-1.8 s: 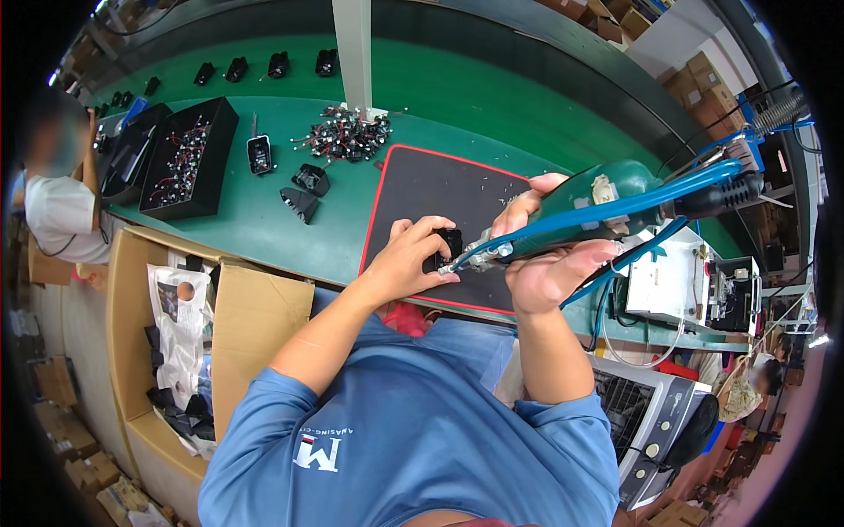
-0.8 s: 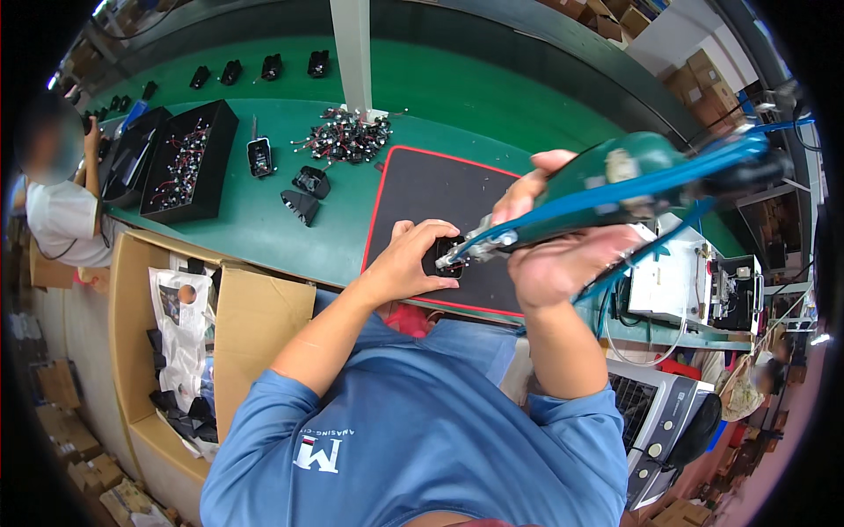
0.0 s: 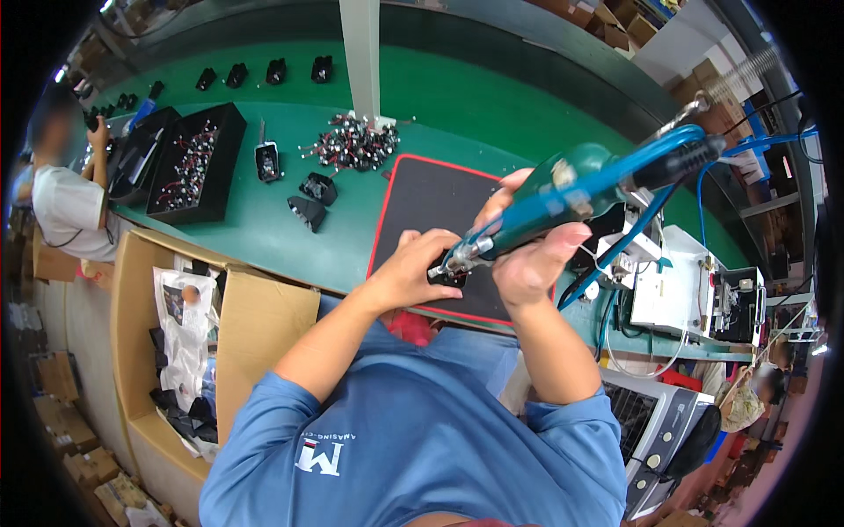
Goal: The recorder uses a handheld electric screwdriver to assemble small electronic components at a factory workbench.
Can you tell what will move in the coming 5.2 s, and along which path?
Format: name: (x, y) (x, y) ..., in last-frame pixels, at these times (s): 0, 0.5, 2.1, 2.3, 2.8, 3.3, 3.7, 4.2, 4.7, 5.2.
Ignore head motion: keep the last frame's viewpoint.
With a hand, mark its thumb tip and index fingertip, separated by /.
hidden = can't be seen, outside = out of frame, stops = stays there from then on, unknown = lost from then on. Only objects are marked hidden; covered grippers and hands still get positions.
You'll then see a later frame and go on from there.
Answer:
green electric screwdriver: (561, 198) (617, 214) (674, 204) (674, 204) (674, 204) (674, 204) (674, 204) (674, 204) (646, 117) (580, 210)
black plastic housing: (447, 269) (427, 93) (381, 86) stops
black plastic housing: (309, 212) hidden (369, 278) (392, 277) (407, 258) (424, 261) (429, 262) (439, 259) stops
small wired component: hidden hidden (428, 266) (446, 281) (444, 279) (462, 290) (443, 274) (443, 265) (439, 269) hidden
left hand: (456, 299)/(463, 244) (422, 109)/(437, 72) (408, 301)/(399, 251) (419, 300)/(418, 249) (401, 279)/(421, 237) (408, 279)/(439, 237) (439, 286)/(431, 224) (442, 282)/(451, 238) (445, 285)/(438, 261) (447, 287)/(439, 267)
right hand: (602, 253)/(513, 173) (643, 249)/(617, 185) (435, 264)/(443, 268) (459, 287)/(470, 292) (448, 290)/(447, 278) (467, 296)/(468, 290) (446, 278)/(448, 271) (446, 272)/(450, 264) (631, 107)/(642, 95) (621, 275)/(521, 170)

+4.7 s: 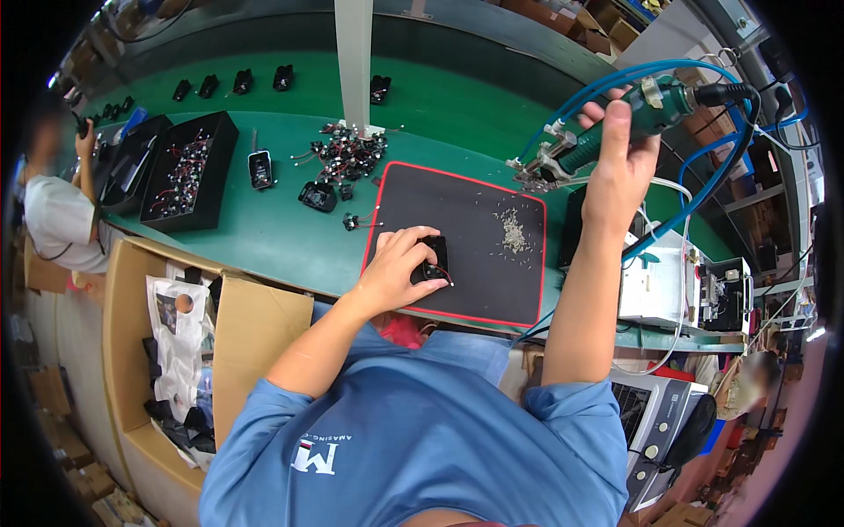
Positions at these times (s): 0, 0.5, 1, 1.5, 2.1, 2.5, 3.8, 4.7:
green electric screwdriver: (629, 119) (568, 207) (559, 209) (610, 199) (626, 176) (550, 202) (632, 199) (659, 180)
black plastic housing: (430, 258) (431, 257) (432, 258) (432, 263) (432, 264) (431, 265) (456, 132) (404, 112)
left hand: (438, 286)/(431, 262) (441, 288)/(432, 268) (440, 289)/(432, 268) (440, 291)/(441, 247) (440, 294)/(443, 242) (442, 296)/(445, 242) (441, 158)/(460, 110) (325, 222)/(322, 178)
right hand: (614, 109)/(624, 97) (611, 260)/(513, 169) (594, 254)/(503, 181) (654, 259)/(538, 154) (691, 235)/(564, 119) (586, 249)/(493, 174) (682, 238)/(627, 159) (353, 237)/(351, 221)

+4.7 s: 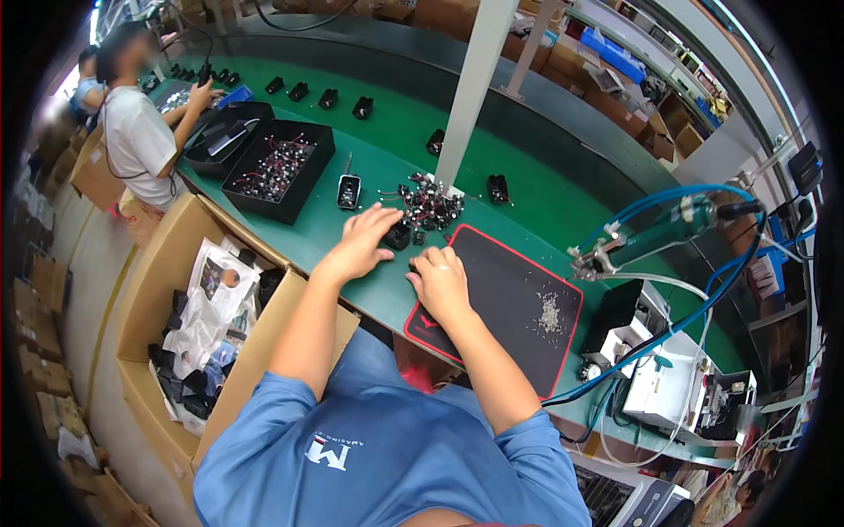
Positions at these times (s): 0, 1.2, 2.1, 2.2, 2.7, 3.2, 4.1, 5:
green electric screwdriver: (663, 231) (663, 231) (663, 231) (663, 231) (663, 231) (663, 231) (663, 231) (601, 298)
black plastic housing: (396, 236) (486, 317) (483, 329) (483, 329) (480, 331) (482, 327) stops
small wired component: (413, 269) (495, 356) (479, 340) (480, 340) (481, 340) (482, 341) (479, 338) hidden
left hand: (388, 256)/(398, 217) (478, 343)/(494, 295) (467, 357)/(498, 314) (466, 356)/(498, 315) (469, 354)/(502, 316) (471, 352)/(498, 312) (476, 354)/(496, 309) (477, 356)/(482, 331)
right hand: (410, 277)/(413, 263) (491, 363)/(496, 353) (479, 348)/(483, 345) (479, 349)/(483, 345) (479, 353)/(482, 347) (484, 346)/(488, 343) (512, 349)/(528, 334) (614, 341)/(565, 271)

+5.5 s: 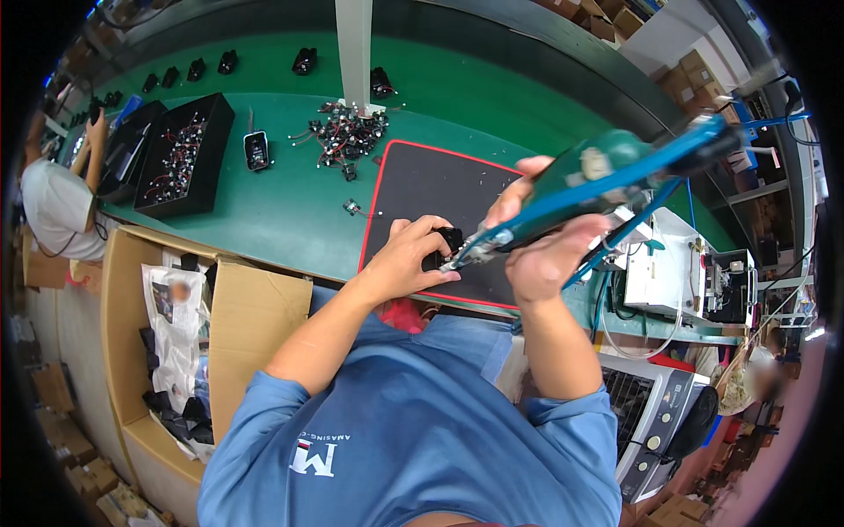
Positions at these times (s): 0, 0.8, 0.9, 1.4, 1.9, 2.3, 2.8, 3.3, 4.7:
green electric screwdriver: (576, 187) (563, 183) (564, 184) (549, 176) (648, 187) (654, 135) stops
black plastic housing: (444, 246) (442, 255) (442, 255) (441, 253) (443, 97) (405, 75) stops
small wired component: (352, 207) (352, 207) (352, 207) (352, 207) (352, 207) (352, 207) (351, 211) (374, 218) (368, 226)
left hand: (450, 282)/(445, 254) (451, 284)/(453, 234) (451, 284)/(452, 234) (450, 283)/(453, 225) (436, 122)/(444, 81) (427, 117)/(446, 78) (197, 357)/(181, 336) (208, 384)/(188, 390) (245, 388)/(242, 396)
right hand: (626, 240)/(531, 159) (586, 237)/(504, 158) (587, 237)/(503, 159) (575, 222)/(494, 157) (621, 223)/(631, 172) (448, 263)/(449, 246) (363, 219)/(353, 204) (373, 219)/(369, 207) (365, 230)/(360, 218)

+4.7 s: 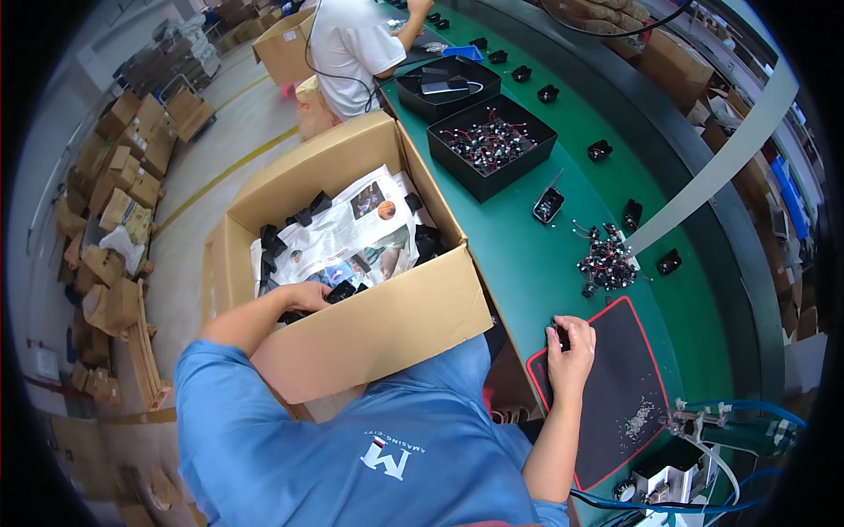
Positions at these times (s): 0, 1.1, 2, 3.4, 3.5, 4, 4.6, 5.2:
green electric screwdriver: (745, 432) (745, 432) (745, 432) (745, 432) (745, 432) (745, 432) (769, 418) (711, 436)
black plastic housing: hidden hidden (374, 242) (580, 392) (581, 391) (577, 392) (583, 387) (584, 388)
black plastic housing: hidden hidden (390, 206) (547, 252) stops
small wired component: (561, 333) (560, 335) (557, 329) (593, 428) (599, 414) (593, 400) (598, 397) hidden
left hand: (341, 312)/(330, 312) (351, 293)/(350, 296) (386, 219)/(391, 225) (549, 393)/(595, 389) (537, 407)/(601, 373) (556, 408)/(599, 382) (564, 409)/(589, 386) (562, 412)/(577, 391)
right hand: (552, 331)/(558, 321) (549, 331)/(556, 321) (547, 328)/(554, 319) (565, 426)/(576, 423) (565, 414)/(578, 412) (566, 403)/(577, 399) (757, 416)/(768, 406) (689, 488)/(691, 392)

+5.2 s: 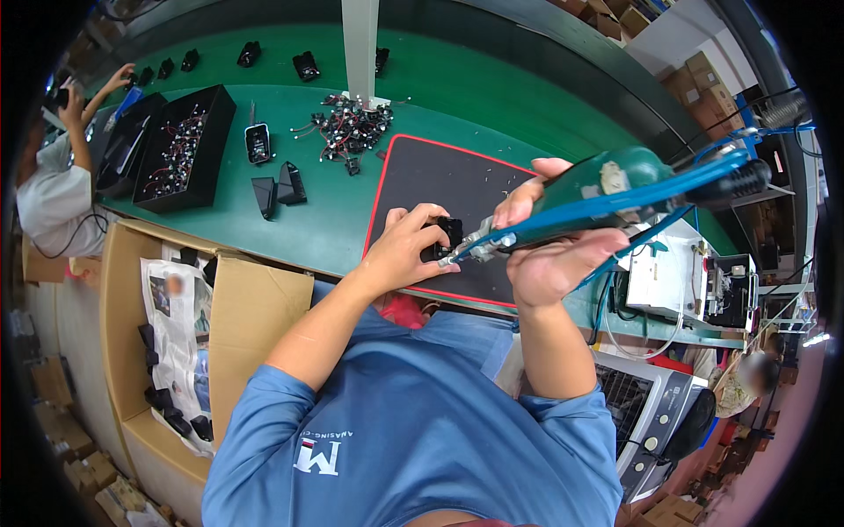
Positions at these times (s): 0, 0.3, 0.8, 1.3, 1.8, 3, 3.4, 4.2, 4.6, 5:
green electric screwdriver: (593, 198) (590, 194) (598, 198) (607, 191) (607, 191) (587, 201) (629, 184) (566, 184) (635, 165) (630, 191)
black plastic housing: (444, 237) (444, 238) (443, 237) (442, 238) (440, 235) (439, 240) (438, 243) (438, 249) (441, 241) (434, 85)
left hand: (450, 272)/(442, 246) (451, 273)/(441, 246) (449, 272)/(442, 244) (447, 270)/(440, 248) (436, 258)/(440, 251) (448, 274)/(441, 245) (448, 276)/(444, 234) (449, 281)/(447, 227) (449, 269)/(452, 211) (438, 104)/(437, 68)
right hand: (634, 250)/(533, 157) (623, 243)/(531, 158) (634, 251)/(537, 161) (641, 247)/(539, 153) (642, 247)/(539, 151) (622, 248)/(532, 165) (676, 249)/(563, 140) (597, 234)/(505, 158) (676, 222)/(576, 120) (635, 217)/(607, 159)

